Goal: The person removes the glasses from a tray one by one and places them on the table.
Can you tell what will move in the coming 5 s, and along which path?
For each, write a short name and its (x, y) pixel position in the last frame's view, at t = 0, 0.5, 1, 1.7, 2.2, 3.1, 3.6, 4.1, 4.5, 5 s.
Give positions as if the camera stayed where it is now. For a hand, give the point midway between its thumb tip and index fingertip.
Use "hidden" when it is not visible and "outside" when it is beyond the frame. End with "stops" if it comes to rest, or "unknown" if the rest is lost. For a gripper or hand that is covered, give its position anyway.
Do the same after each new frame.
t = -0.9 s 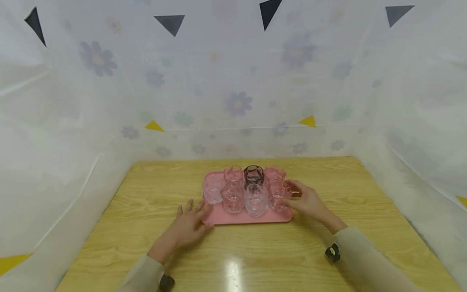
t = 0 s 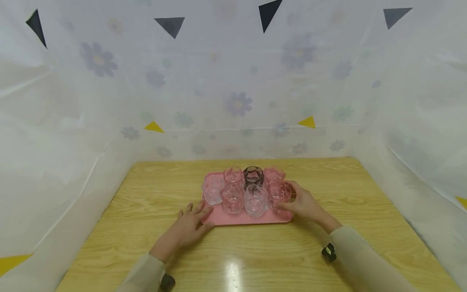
pink faceted glass: (279, 196) (280, 197) (284, 194) (313, 189) (333, 185) (360, 184) (364, 183) stops
right hand: (281, 194) (281, 195) (286, 191) (314, 185) (335, 181) (364, 179) (370, 179) (371, 178) (364, 168) (330, 168)

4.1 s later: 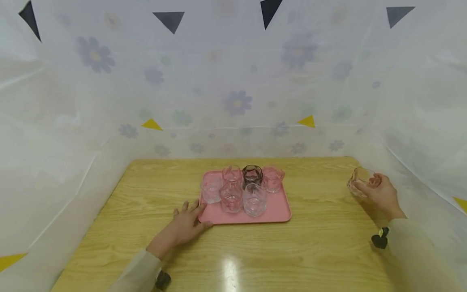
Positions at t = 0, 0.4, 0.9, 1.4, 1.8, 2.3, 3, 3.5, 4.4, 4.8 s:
pink faceted glass: (273, 179) (273, 179) (273, 179) (273, 179) (273, 179) (273, 179) (274, 179) (275, 178) (301, 177) (315, 180)
right hand: (369, 177) (363, 168) (329, 167) (296, 175) (282, 176) (274, 173) (274, 174) (274, 173) (303, 171) (317, 174)

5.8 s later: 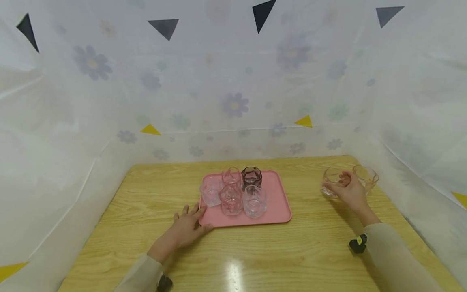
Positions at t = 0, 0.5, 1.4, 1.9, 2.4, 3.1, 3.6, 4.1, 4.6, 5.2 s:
clear faceted glass: (254, 202) (254, 202) (254, 202) (254, 202) (254, 202) (254, 202) (254, 201) (254, 201) (255, 202) (274, 192)
right hand: (337, 177) (341, 176) (346, 174) (340, 175) (299, 181) (265, 196) (259, 199) (257, 200) (258, 200) (277, 188)

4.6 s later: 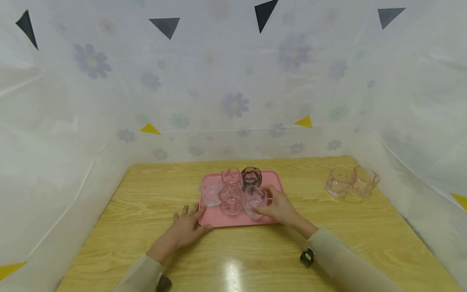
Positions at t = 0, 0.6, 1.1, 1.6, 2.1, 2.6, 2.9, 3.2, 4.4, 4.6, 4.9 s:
clear faceted glass: (255, 202) (274, 193) (294, 186) (308, 184) (313, 183) stops
right hand: (258, 200) (277, 188) (296, 181) (310, 180) (316, 182) (317, 180) (317, 178) (319, 174) (265, 175) (259, 175) (255, 176)

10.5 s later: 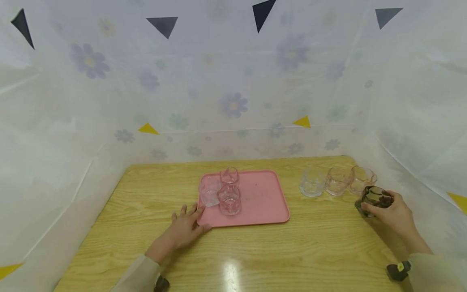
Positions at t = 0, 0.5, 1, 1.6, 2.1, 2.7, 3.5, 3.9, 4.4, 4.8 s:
pink faceted glass: (230, 200) (230, 200) (230, 200) (230, 200) (230, 200) (230, 200) (230, 199) (229, 200) (231, 201) (239, 198)
right hand: (379, 197) (367, 183) (329, 178) (274, 186) (248, 195) (236, 196) (230, 199) (229, 199) (231, 199) (239, 196)

